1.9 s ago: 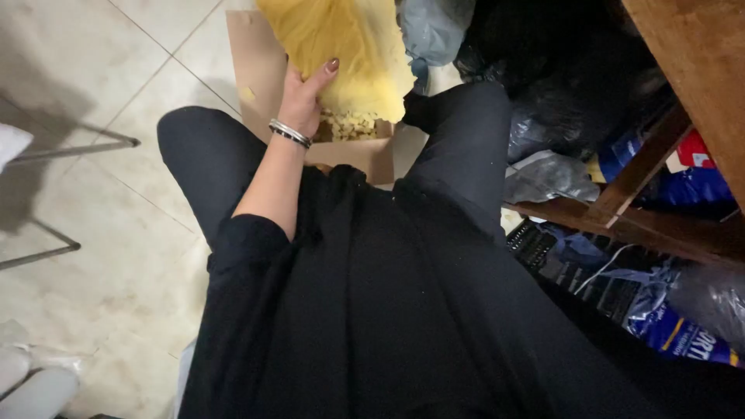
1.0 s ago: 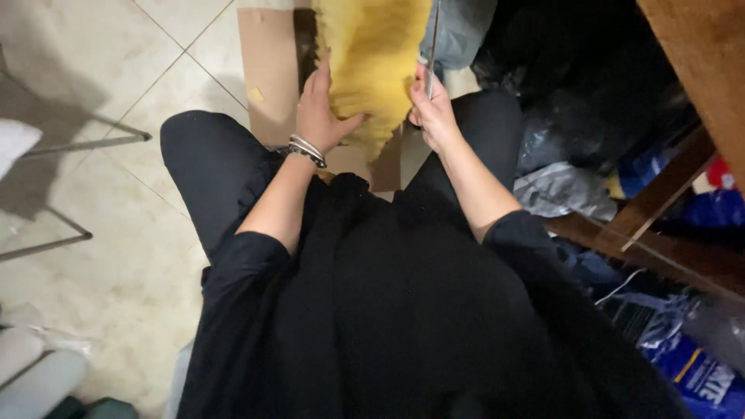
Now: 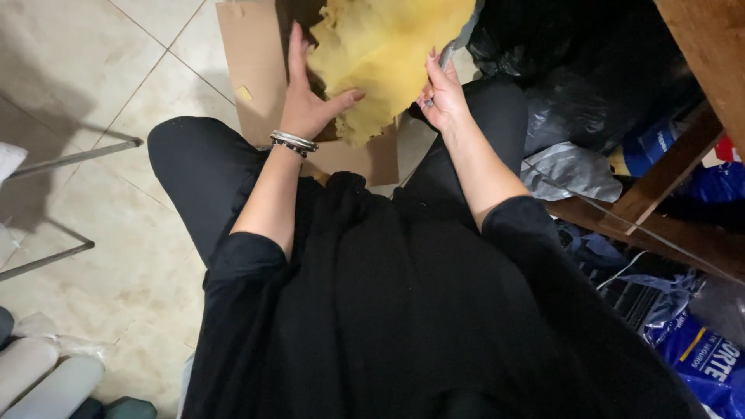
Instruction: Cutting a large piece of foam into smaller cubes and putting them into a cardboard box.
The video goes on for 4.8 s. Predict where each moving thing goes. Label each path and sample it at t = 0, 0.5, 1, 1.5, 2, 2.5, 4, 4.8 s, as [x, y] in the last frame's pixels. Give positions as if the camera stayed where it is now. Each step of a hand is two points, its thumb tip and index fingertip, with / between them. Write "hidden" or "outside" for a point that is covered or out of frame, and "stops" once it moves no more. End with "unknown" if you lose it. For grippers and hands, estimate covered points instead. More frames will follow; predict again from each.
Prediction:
large yellow foam sheet: [382, 56] [369, 59] [360, 66] [367, 58] [374, 78] [368, 80] [379, 72] [378, 71]
steel knife: [447, 54] [448, 34] [427, 57] [430, 48] [439, 45] [433, 43] [441, 44] [439, 47]
left hand: [363, 100]/[296, 27] [333, 65]/[310, 45] [316, 58]/[293, 71] [314, 62]/[297, 30] [342, 81]/[296, 29] [351, 96]/[332, 64] [387, 100]/[370, 77] [365, 85]/[358, 88]
right hand: [429, 57]/[428, 49] [444, 46]/[425, 49] [408, 81]/[408, 39] [402, 71]/[409, 56] [423, 58]/[416, 56] [418, 58]/[412, 62] [428, 53]/[418, 51] [423, 57]/[416, 55]

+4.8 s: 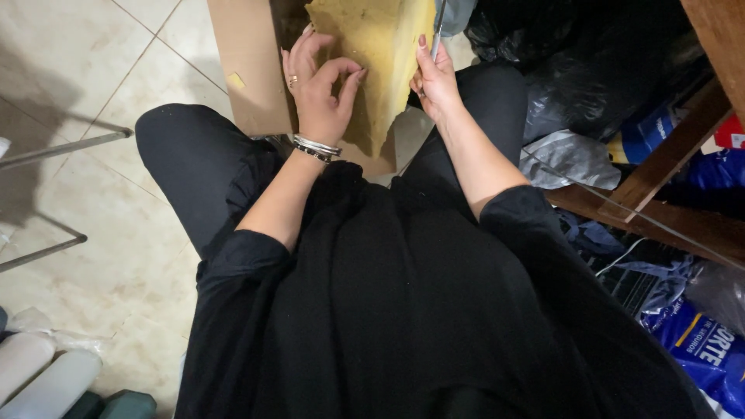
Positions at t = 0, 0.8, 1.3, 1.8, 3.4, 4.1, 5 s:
large yellow foam sheet: [375, 56] [370, 47] [398, 17] [395, 13] [402, 40] [426, 53] [431, 56]
steel knife: [439, 30] [445, 24] outside outside outside hidden hidden
small yellow foam scrap: [235, 80] [235, 80] [235, 80] [235, 80] hidden [233, 96] [233, 91]
right hand: [421, 41]/[415, 39] [428, 30]/[427, 21] [448, 12]/[444, 19] [442, 7]/[442, 18] [452, 24]/[445, 19] [436, 57]/[436, 51] [434, 66]/[434, 66]

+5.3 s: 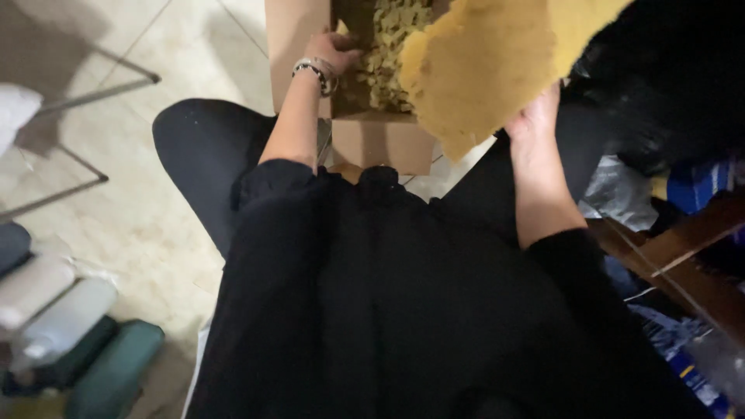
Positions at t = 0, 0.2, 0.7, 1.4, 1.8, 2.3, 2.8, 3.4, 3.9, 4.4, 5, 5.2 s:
large yellow foam sheet: [495, 61] [459, 66] [454, 46] [448, 56] [449, 64] [416, 50] [413, 51] [415, 55] [406, 59] [401, 63] [406, 55] [397, 52]
steel knife: hidden [558, 40] [533, 34] [503, 49] [505, 44] [508, 35] [439, 51] [429, 41] [418, 47] [416, 51] [422, 32] [411, 13]
left hand: [356, 57]/[344, 40] [373, 89]/[383, 45] [444, 130]/[413, 30] [434, 103]/[405, 4] [442, 125]/[420, 18] [409, 82]/[385, 6] [409, 79]/[384, 3] [412, 82]/[385, 1] [403, 72]/[373, 2] [398, 69]/[368, 7] [397, 75]/[373, 1] [397, 69]/[373, 4]
right hand: [515, 59]/[512, 61] [518, 57]/[514, 61] [518, 47]/[512, 49] [479, 74]/[471, 80] [469, 93]/[466, 86] [506, 95]/[525, 45] [468, 106]/[467, 76] [459, 90]/[452, 57] [453, 93]/[440, 60] [459, 104]/[441, 70] [456, 80]/[444, 47] [441, 61]/[431, 24]

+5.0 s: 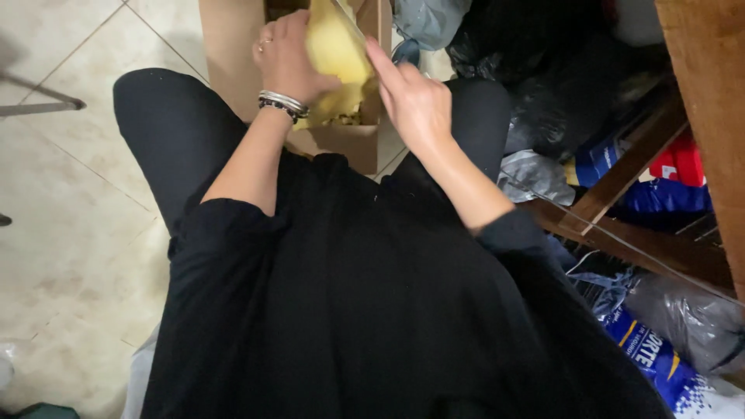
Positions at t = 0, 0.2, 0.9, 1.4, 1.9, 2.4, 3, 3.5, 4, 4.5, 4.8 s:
large yellow foam sheet: [340, 61] [331, 57] [336, 65] [316, 52] [335, 68] [346, 75] [356, 55] [354, 52] [361, 40] [359, 55] [349, 69]
steel knife: [354, 26] [342, 13] [357, 57] [427, 105] [404, 48] [387, 52] [437, 49] [423, 50] [406, 50] [422, 43] [382, 60]
left hand: [333, 80]/[307, 11] [333, 73]/[307, 11] [328, 65]/[298, 9] [313, 61]/outside [313, 103]/[345, 38] [314, 85]/[359, 37] [339, 42]/[319, 74] [372, 64]/[333, 91] [360, 51]/[328, 77] [347, 37]/[317, 62] [334, 41]/[320, 59]
right hand: [387, 71]/[374, 37] [372, 59]/[360, 21] [397, 118]/[383, 86] [437, 146]/[443, 118] [370, 65]/[385, 16] [374, 76]/[386, 67] [399, 87]/[397, 96] [381, 90]/[391, 108] [377, 93]/[384, 108] [428, 96]/[446, 46] [403, 102]/[405, 55]

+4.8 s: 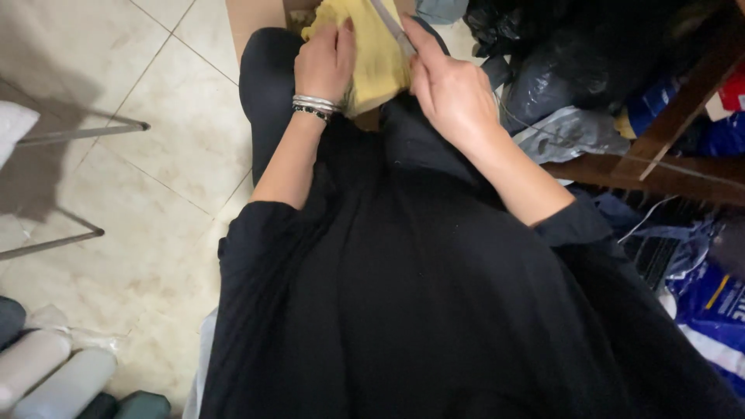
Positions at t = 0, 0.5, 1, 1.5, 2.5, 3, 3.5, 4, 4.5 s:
large yellow foam sheet: [367, 52] [358, 61] [365, 47] [369, 26] [370, 44] [352, 52] [351, 31] [355, 58] [377, 67]
steel knife: [392, 28] [357, 49] [344, 54] [339, 43] [365, 104] [355, 88] [333, 36] [388, 133] [426, 95]
left hand: [348, 28]/[338, 50] [334, 30]/[335, 40] [329, 21]/[334, 19] outside [360, 30]/[332, 51] [314, 36]/[332, 55] [315, 17]/[334, 30] [312, 22]/[330, 29] [348, 35]/[329, 38]
right hand: [420, 66]/[414, 18] [389, 100]/[378, 55] [376, 109]/[365, 63] [375, 100]/[361, 54] [405, 163]/[394, 122] [396, 141]/[385, 105] [358, 82]/[353, 54] [425, 175]/[420, 140] [445, 142]/[443, 99]

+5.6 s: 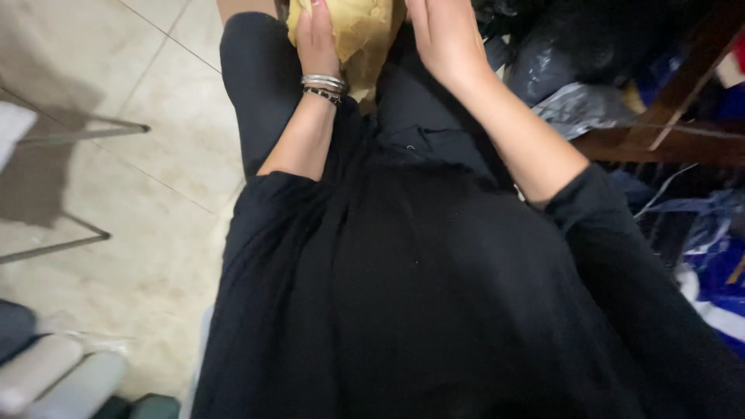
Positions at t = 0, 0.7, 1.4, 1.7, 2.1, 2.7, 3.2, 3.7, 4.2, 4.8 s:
large yellow foam sheet: [355, 33] [354, 43] [383, 33] [391, 34] [386, 23] [362, 24] [381, 22] [374, 10] outside outside
steel knife: hidden hidden [401, 42] [381, 31] [382, 23] [397, 59] [407, 86] outside [385, 26] outside
left hand: [316, 5]/[329, 28] [330, 13]/[337, 9] [351, 19]/[346, 22] [357, 33]/[357, 8] outside/[334, 5] [339, 6]/outside [348, 4]/[336, 5] [347, 23]/[337, 15] [331, 20]/[322, 7] [334, 11]/[328, 17]

